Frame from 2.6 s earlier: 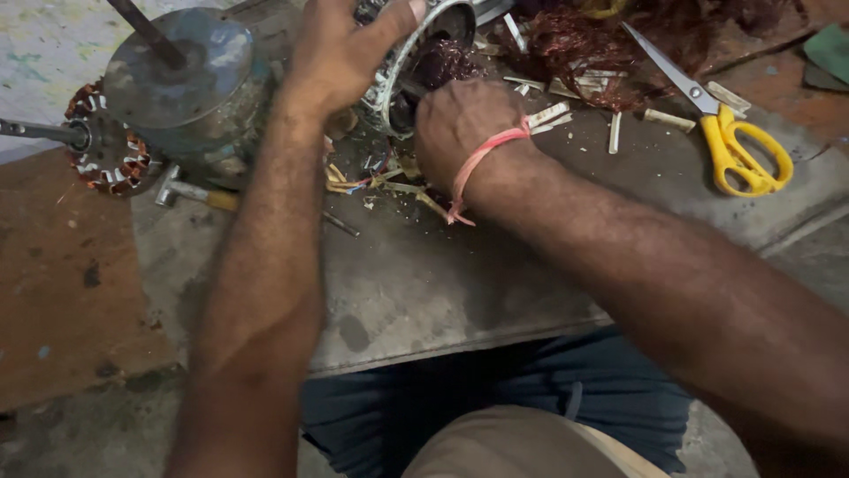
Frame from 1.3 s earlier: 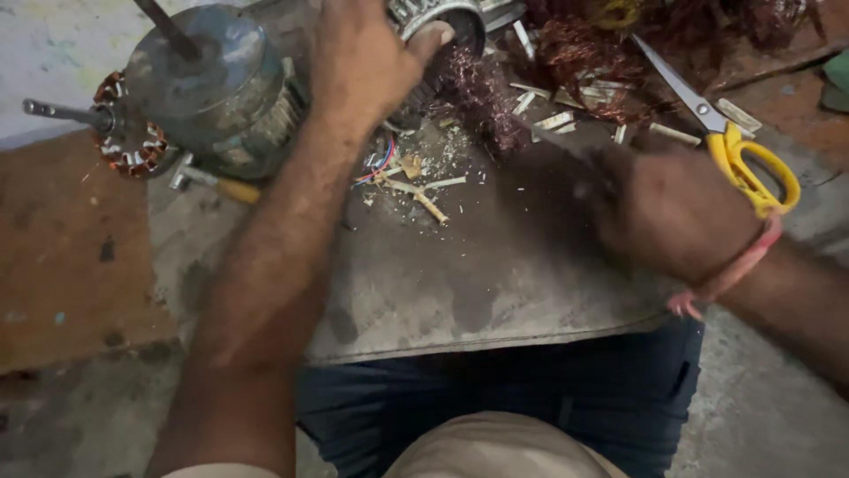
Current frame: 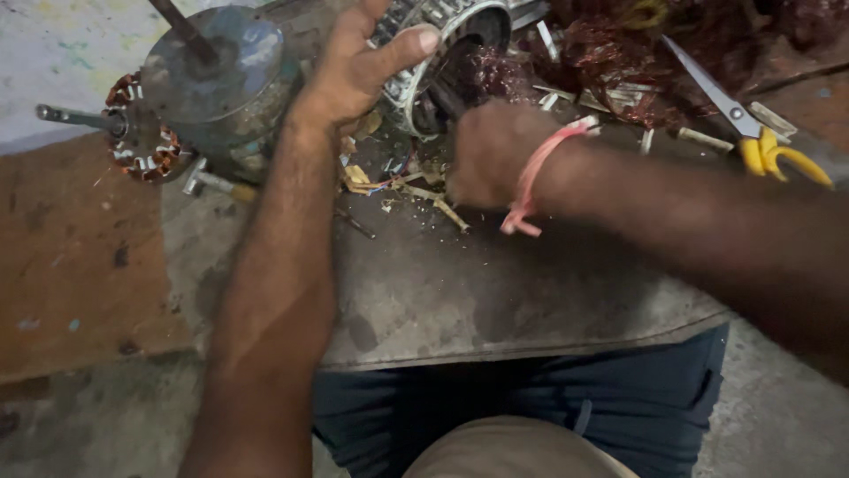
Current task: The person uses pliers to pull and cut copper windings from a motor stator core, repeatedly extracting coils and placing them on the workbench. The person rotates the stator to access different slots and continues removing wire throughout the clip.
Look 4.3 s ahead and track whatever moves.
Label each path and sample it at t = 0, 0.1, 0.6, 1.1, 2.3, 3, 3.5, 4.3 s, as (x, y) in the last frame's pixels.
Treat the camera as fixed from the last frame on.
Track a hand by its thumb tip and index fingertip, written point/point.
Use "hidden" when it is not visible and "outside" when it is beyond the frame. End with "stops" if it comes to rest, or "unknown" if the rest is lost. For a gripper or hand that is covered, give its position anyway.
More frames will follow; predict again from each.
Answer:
ribbed metal motor stator housing: (444, 61) (448, 63) (442, 60) (456, 51) (463, 34) (501, 88) (460, 33) (458, 38)
blue-handled long-nose pliers: (448, 104) (450, 105) (455, 130) (460, 154) (544, 159) (581, 26) (553, 31) hidden
tangled bunch of copper windings: (496, 77) (498, 79) (469, 60) (488, 90) (499, 115) (443, 164) (493, 93) (493, 80)
left hand: (431, 41)/(437, 8) (436, 45)/(438, 15) (439, 50)/outside (490, 32)/outside (505, 32)/outside (485, 108)/(524, 31) (486, 1)/outside outside
right hand: (468, 172)/(496, 170) (468, 180)/(494, 173) (469, 170)/(494, 161) (461, 127)/(461, 154) (577, 158)/(560, 178) (575, 40)/(553, 38) (556, 70)/(535, 58) (459, 138)/outside

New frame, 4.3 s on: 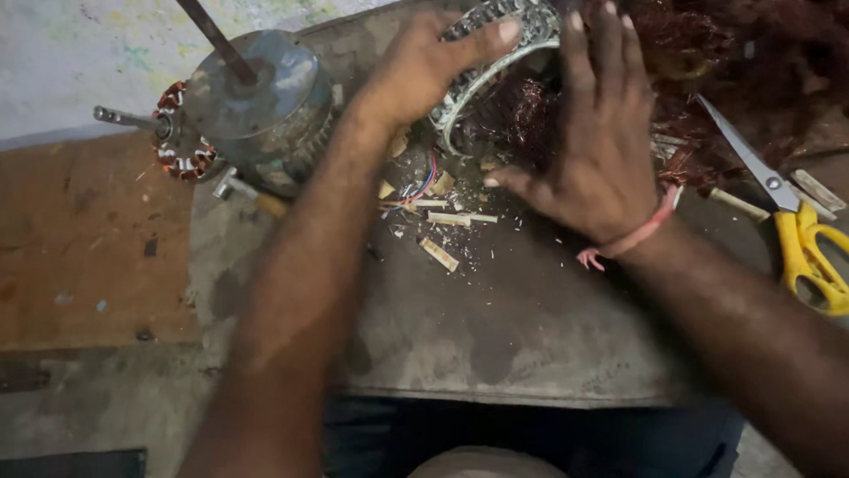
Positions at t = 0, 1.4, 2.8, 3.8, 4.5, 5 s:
tangled bunch of copper windings: (528, 117) (551, 82) (522, 132) (517, 144) (526, 135) (558, 95)
left hand: (505, 33)/(499, 36) (493, 26)/(498, 16) (487, 24)/(493, 16) (485, 47)/(493, 47) (475, 48)/(489, 34) (478, 50)/(489, 49)
right hand: (489, 170)/(576, 17) (545, 102)/(569, 2) (536, 181)/(523, 142) (528, 183)/(529, 144) (504, 158)/(530, 126) (539, 106)/(544, 91)

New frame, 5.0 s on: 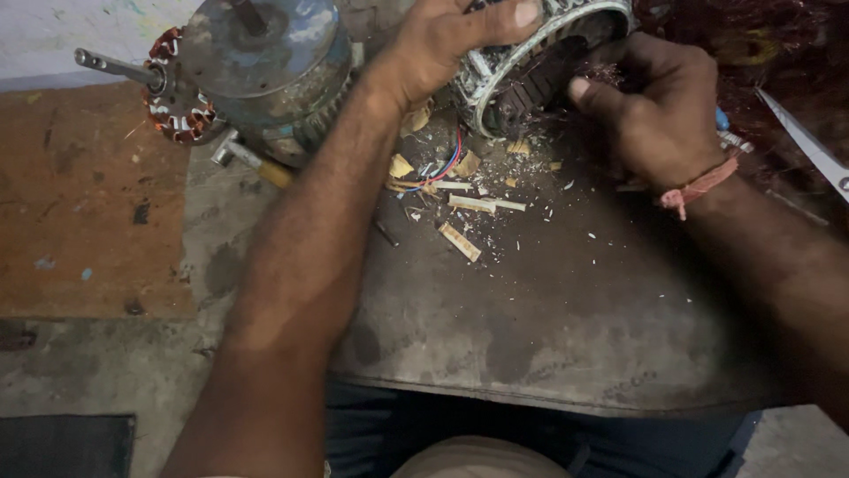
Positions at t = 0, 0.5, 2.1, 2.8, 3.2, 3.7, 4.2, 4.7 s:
ribbed metal motor stator housing: (541, 61) (541, 62) (538, 63) (524, 60) (524, 54) (529, 50) stops
blue-handled long-nose pliers: (720, 119) (720, 119) (636, 79) (800, 12) (834, 48) (584, 158) (527, 109) (549, 111)
tangled bunch of copper windings: (600, 77) (587, 106) (591, 115) (590, 86) (599, 99) (603, 90) stops
left hand: (524, 18)/(531, 18) (514, 15)/(524, 18) (525, 34)/outside (527, 1)/outside (533, 2)/outside (543, 10)/outside (554, 30)/outside (551, 38)/outside
right hand: (582, 89)/(589, 73) (567, 108)/(579, 99) (653, 99)/(683, 71) (775, 38)/(732, 12) outside/(771, 80) (575, 213)/(597, 217) (547, 182)/(573, 179) (547, 136)/(550, 145)

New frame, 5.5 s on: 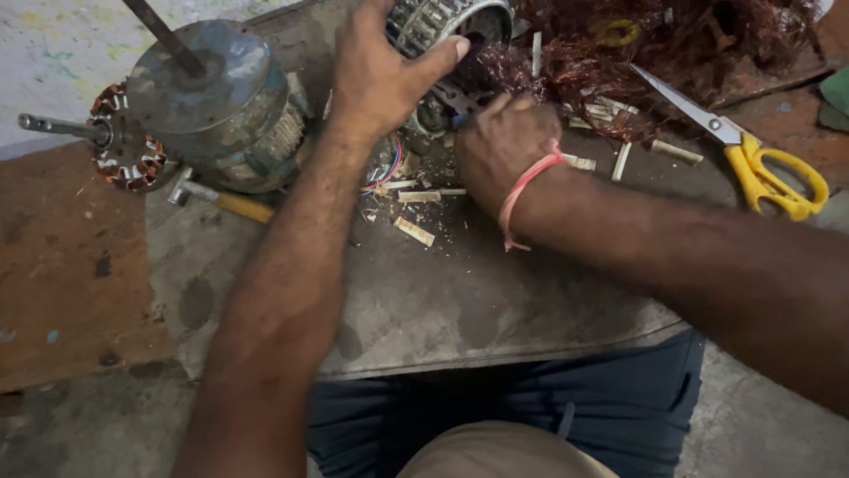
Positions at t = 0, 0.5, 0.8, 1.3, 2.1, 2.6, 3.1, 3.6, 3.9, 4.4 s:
ribbed metal motor stator housing: (448, 58) (452, 56) (456, 59) (457, 60) (462, 51) (468, 57) (467, 57) (461, 45) (454, 37) hidden
blue-handled long-nose pliers: (455, 108) (478, 113) (474, 117) (483, 113) (484, 132) (552, 184) (637, 171) (617, 129) (600, 94) hidden
tangled bunch of copper windings: (507, 69) (496, 79) (498, 84) (500, 83) (504, 90) (532, 99) (508, 102) (508, 102) (473, 114) (507, 90)
left hand: (461, 44)/outside (461, 47)/outside (464, 50)/outside (465, 47)/outside (476, 28)/outside (472, 44)/(425, 9) (471, 45)/outside (469, 42)/outside (467, 35)/outside unknown
right hand: (480, 155)/(499, 146) (496, 152)/(499, 150) (489, 159)/(495, 160) (502, 158)/(495, 160) (481, 161)/(495, 164) (536, 208)/(543, 190) (659, 204)/(657, 186) (529, 143)/(544, 76) (487, 141)/(456, 81) (514, 71)/(553, 55)

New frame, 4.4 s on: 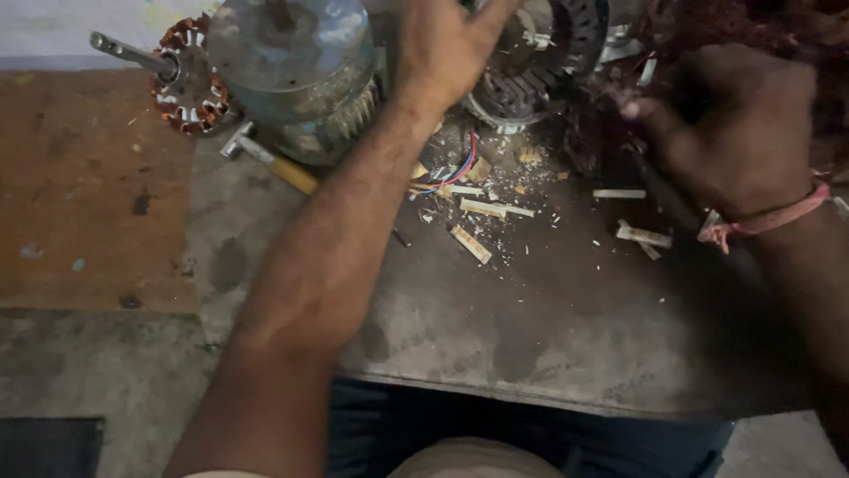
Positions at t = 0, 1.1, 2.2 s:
tangled bunch of copper windings: (608, 117) (593, 103) (602, 132)
right hand: (626, 100)/(672, 91) (569, 124)/(620, 49) (608, 74)/(632, 37)

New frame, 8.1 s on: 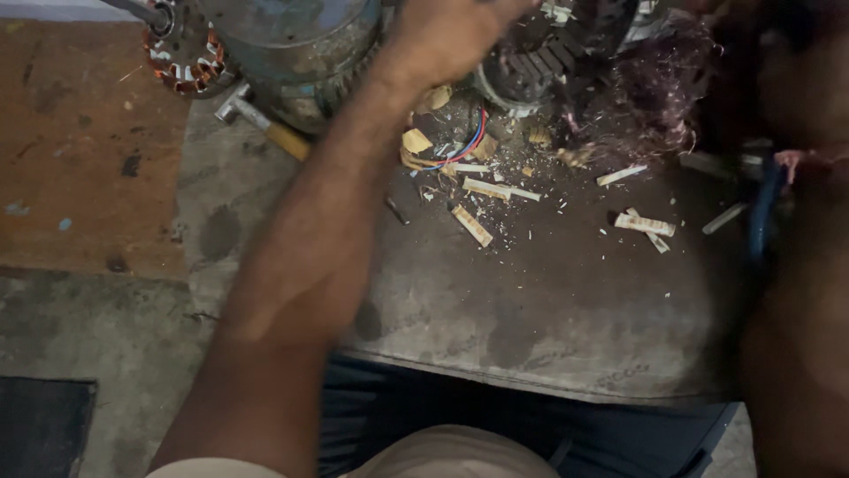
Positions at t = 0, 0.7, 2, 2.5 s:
ribbed metal motor stator housing: (554, 42) (588, 45) (576, 51) (581, 54)
blue-handled long-nose pliers: (763, 199) hidden (783, 158) (783, 158)
tangled bunch of copper windings: (639, 100) (597, 171) (569, 159) (590, 170)
left hand: outside (577, 39)/outside (571, 6)/outside (583, 13)/outside
right hand: (716, 46)/(743, 12) (603, 131)/(659, 62) (579, 167)/(598, 144) (578, 172)/(606, 131)

